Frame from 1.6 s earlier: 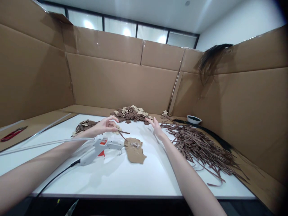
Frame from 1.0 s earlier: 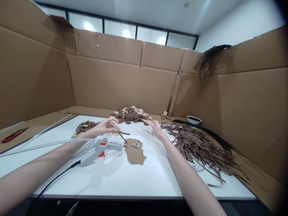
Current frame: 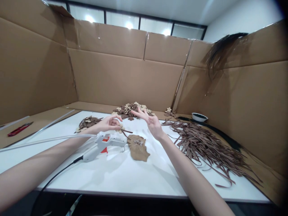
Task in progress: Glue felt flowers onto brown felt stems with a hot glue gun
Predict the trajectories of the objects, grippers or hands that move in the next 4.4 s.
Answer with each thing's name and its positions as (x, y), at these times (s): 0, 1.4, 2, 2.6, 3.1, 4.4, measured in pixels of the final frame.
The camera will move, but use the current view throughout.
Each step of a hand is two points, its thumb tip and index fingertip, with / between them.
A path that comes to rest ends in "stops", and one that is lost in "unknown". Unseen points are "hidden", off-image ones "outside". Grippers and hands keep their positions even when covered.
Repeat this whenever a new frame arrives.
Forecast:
right hand: (149, 113)/(131, 112) (140, 129)/(131, 112) (136, 134)/(132, 111) (132, 141)/(133, 111) (135, 142)/(132, 111) (144, 119)/(133, 110)

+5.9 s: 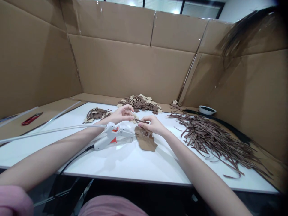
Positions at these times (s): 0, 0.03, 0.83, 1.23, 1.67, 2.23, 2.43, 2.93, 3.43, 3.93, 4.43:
cream felt flower with brown stem: (135, 119) (136, 119) (139, 121) (140, 120) (140, 121) (139, 120) (139, 120) (139, 119) (140, 119) (141, 118) (146, 116)
left hand: (135, 119)/(133, 112) (136, 119)/(133, 112) (139, 122)/(136, 115) (140, 122)/(137, 115) (140, 121)/(139, 118) (138, 121)/(136, 119) (138, 121)/(136, 120) (135, 118)/(133, 117) (135, 117)/(133, 116) (135, 118)/(133, 117) (131, 116)/(128, 115)
right hand: (138, 124)/(141, 128) (138, 124)/(141, 128) (139, 124)/(140, 126) (140, 124)/(141, 126) (140, 124)/(141, 125) (140, 124)/(141, 125) (139, 124)/(141, 125) (141, 123)/(142, 124) (141, 122)/(142, 123) (142, 122)/(143, 123) (148, 119)/(149, 120)

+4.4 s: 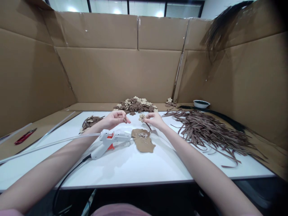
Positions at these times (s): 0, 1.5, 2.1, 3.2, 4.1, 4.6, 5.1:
cream felt flower with brown stem: (142, 118) (157, 109) hidden (149, 108) (148, 108) (148, 108) (145, 110)
left hand: (125, 120)/(123, 119) (107, 103)/(104, 101) (114, 104)/(111, 103) (133, 123)/(132, 123) (132, 129)/(131, 128) (130, 127)/(129, 126) (134, 128)/(133, 127)
right hand: (144, 120)/(145, 121) (158, 110)/(159, 111) unknown

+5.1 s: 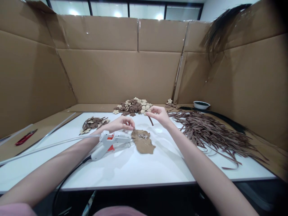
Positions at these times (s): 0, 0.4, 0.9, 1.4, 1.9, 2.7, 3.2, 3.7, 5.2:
cream felt flower with brown stem: (145, 111) (142, 114) (137, 116) (142, 114) (149, 112) (146, 111) (143, 114) (146, 108) (146, 109)
left hand: (134, 129)/(133, 128) (136, 122)/(137, 120) (136, 122)/(133, 125) (132, 118)/(130, 122) (129, 118)/(127, 123) (135, 118)/(139, 115) (130, 113)/(128, 119) (136, 120)/(131, 125) (137, 124)/(137, 119)
right hand: (146, 113)/(148, 114) (142, 116)/(144, 117) (139, 119)/(141, 120) (143, 117)/(144, 117) (150, 113)/(151, 115) (148, 113)/(149, 114) (144, 117)/(145, 118) (147, 111)/(150, 112) (147, 112)/(149, 113)

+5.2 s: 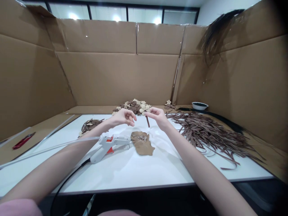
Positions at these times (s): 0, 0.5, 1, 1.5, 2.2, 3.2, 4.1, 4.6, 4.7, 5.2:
cream felt flower with brown stem: (145, 110) (145, 110) (146, 110) (146, 110) (146, 110) (148, 109) (143, 112) (137, 120) stops
left hand: (136, 126)/(136, 121) (136, 125)/(139, 117) (137, 123)/(139, 117) (136, 125)/(139, 116) (137, 123)/(139, 116) (139, 123)/(141, 116) (135, 114)/(138, 112) (137, 119)/(139, 113) stops
right hand: (146, 114)/(148, 115) (146, 113)/(148, 115) (146, 113)/(149, 115) (146, 113)/(149, 115) (146, 113)/(149, 115) (148, 112)/(150, 112) (144, 116)/(146, 116) (137, 124)/(139, 124) stops

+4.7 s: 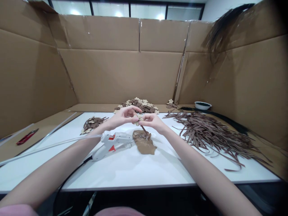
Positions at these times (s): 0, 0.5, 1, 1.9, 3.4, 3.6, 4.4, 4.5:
left hand: (139, 119)/(141, 112) (139, 119)/(141, 112) (137, 119)/(135, 112) stops

